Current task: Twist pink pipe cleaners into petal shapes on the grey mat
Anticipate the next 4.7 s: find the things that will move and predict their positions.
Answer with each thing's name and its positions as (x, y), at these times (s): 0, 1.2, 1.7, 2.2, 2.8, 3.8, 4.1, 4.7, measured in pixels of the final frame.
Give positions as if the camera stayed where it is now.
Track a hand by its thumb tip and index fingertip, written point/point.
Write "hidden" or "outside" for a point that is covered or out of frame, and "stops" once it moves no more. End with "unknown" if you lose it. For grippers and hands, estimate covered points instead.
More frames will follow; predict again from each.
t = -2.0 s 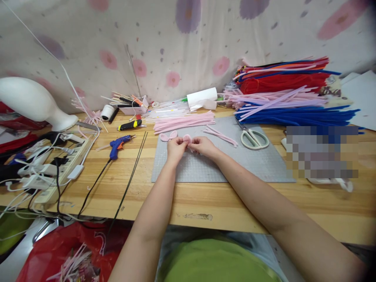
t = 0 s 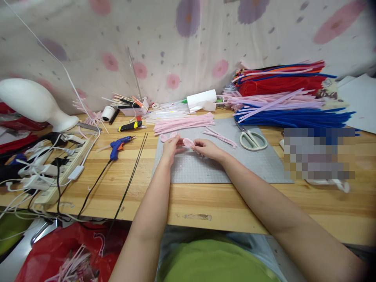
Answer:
left hand: (182, 134)/(185, 140) (184, 136)/(190, 133) (188, 137)/(193, 135) (187, 136)/(191, 134) (184, 136)/(188, 134) (188, 136)/(188, 138) stops
right hand: (191, 148)/(195, 150) (193, 143)/(196, 146) (189, 139)/(190, 143) (187, 138)/(187, 141) (185, 139)/(186, 143) (187, 141)/(189, 145) (184, 142)/(187, 145) (185, 144)/(187, 146)

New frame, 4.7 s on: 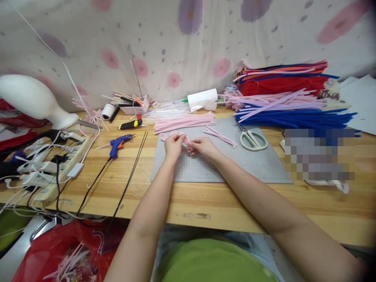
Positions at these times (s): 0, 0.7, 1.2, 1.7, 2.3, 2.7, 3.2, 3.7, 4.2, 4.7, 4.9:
pink pipe cleaner petal: (186, 141) (192, 134) (183, 135) stops
short pink pipe cleaner: hidden hidden (218, 136) (218, 136) (214, 133) (216, 135) (202, 143) (197, 146) stops
left hand: (186, 135)/(186, 138) (190, 133)/(189, 134) (173, 123)/(171, 117) (198, 147)/(181, 138) (201, 147)/(191, 137) (195, 140)/(196, 142) (195, 141)/(198, 146) (195, 140)/(196, 139) (191, 139)/(191, 138) stops
right hand: (186, 143)/(187, 145) (193, 136)/(194, 141) (230, 120)/(228, 122) (228, 127)/(225, 126) (221, 135)/(219, 134) (218, 131)/(215, 131) (208, 141)/(206, 144) (201, 144)/(199, 148) (198, 150)/(197, 153) (196, 152)/(195, 155) (195, 154)/(195, 157)

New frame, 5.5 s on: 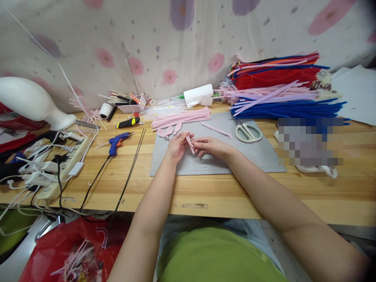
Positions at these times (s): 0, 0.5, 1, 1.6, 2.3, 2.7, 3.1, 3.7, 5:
short pink pipe cleaner: (190, 143) (189, 139) (188, 141) (188, 140) (188, 140) (188, 140) (188, 142) (193, 140) (202, 145)
left hand: (187, 133)/(188, 133) (184, 133)/(185, 133) (185, 135)/(185, 134) (185, 133)/(191, 134) (182, 132)/(189, 132) (183, 133)/(187, 133) (183, 134)/(187, 134) (193, 135)/(195, 136) (206, 142)/(205, 144)
right hand: (193, 146)/(191, 149) (189, 143)/(191, 147) (186, 146)/(192, 149) (187, 145)/(190, 149) (190, 145)/(192, 150) (189, 146)/(191, 151) (188, 147)/(191, 152) (192, 145)/(194, 148) (202, 134)/(200, 135)

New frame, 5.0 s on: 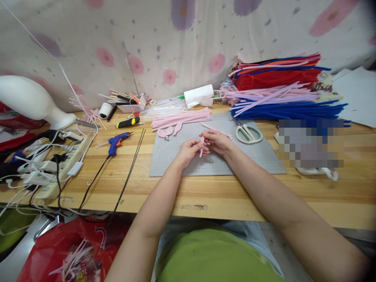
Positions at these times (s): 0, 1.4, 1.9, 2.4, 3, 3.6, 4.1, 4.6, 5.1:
short pink pipe cleaner: (201, 146) (191, 138) stops
short pink pipe cleaner: (211, 128) (210, 130) (209, 126) (206, 121) (200, 140) (198, 135) (196, 134) (193, 142) (193, 144)
left hand: (206, 143)/(205, 145) (188, 140)/(185, 137) (184, 141)/(185, 137) (204, 142)/(203, 143) (201, 144)/(203, 146) (200, 145)/(203, 147) (194, 141)/(195, 138) (190, 137)/(191, 137) (188, 137)/(190, 136)
right hand: (202, 135)/(200, 136) (217, 132)/(217, 133) (219, 128)/(217, 126) (198, 137)/(191, 136) (204, 138)/(198, 134) (207, 136)/(200, 133) (203, 138)/(197, 134) (198, 142)/(194, 144) (197, 146)/(194, 148)

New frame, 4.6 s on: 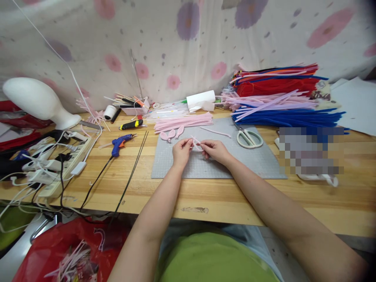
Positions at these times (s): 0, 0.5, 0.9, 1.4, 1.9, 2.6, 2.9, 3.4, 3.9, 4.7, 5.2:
short pink pipe cleaner: (196, 145) (196, 147) (196, 147) (192, 140) (200, 139) (204, 136) (204, 139) (203, 143) (205, 144) (207, 144) (208, 142)
left hand: (192, 140)/(193, 140) (191, 140)/(192, 139) (192, 140)/(190, 134) (186, 138)/(188, 138) (199, 143)/(200, 146) (207, 148)/(206, 150) (205, 149)/(205, 151) (205, 147)/(204, 151) (209, 149)/(206, 152) stops
right hand: (200, 145)/(196, 147) (199, 149)/(196, 151) (199, 150)/(196, 153) (205, 142)/(199, 133) (198, 141)/(197, 142) (200, 142)/(201, 144) (207, 140)/(198, 140) (205, 137)/(200, 138) (207, 134)/(203, 136) (208, 134)/(206, 135) (209, 132)/(210, 134)

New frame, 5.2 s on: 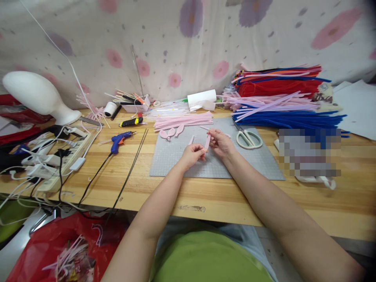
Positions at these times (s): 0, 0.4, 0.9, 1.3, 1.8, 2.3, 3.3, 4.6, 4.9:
short pink pipe cleaner: (207, 142) (199, 140) (194, 136) (193, 139) (195, 140) (199, 141) (199, 140) (196, 140) (196, 141)
short pink pipe cleaner: (214, 130) (214, 130) (214, 130) (213, 131) (206, 131) (202, 130) stops
left hand: (209, 149)/(207, 152) (203, 144)/(201, 148) (196, 143)/(195, 148) (193, 143)/(187, 148) (189, 141)/(188, 142) (202, 149)/(203, 146) (195, 141)/(195, 141) (193, 137)/(193, 141) (192, 138)/(192, 139)
right hand: (208, 131)/(210, 134) (203, 133)/(200, 136) (208, 133)/(207, 134) (221, 134)/(221, 136) (214, 134)/(215, 132) (201, 137)/(202, 142) (205, 135)/(205, 136) (201, 139)/(201, 140) (200, 139)/(201, 141)

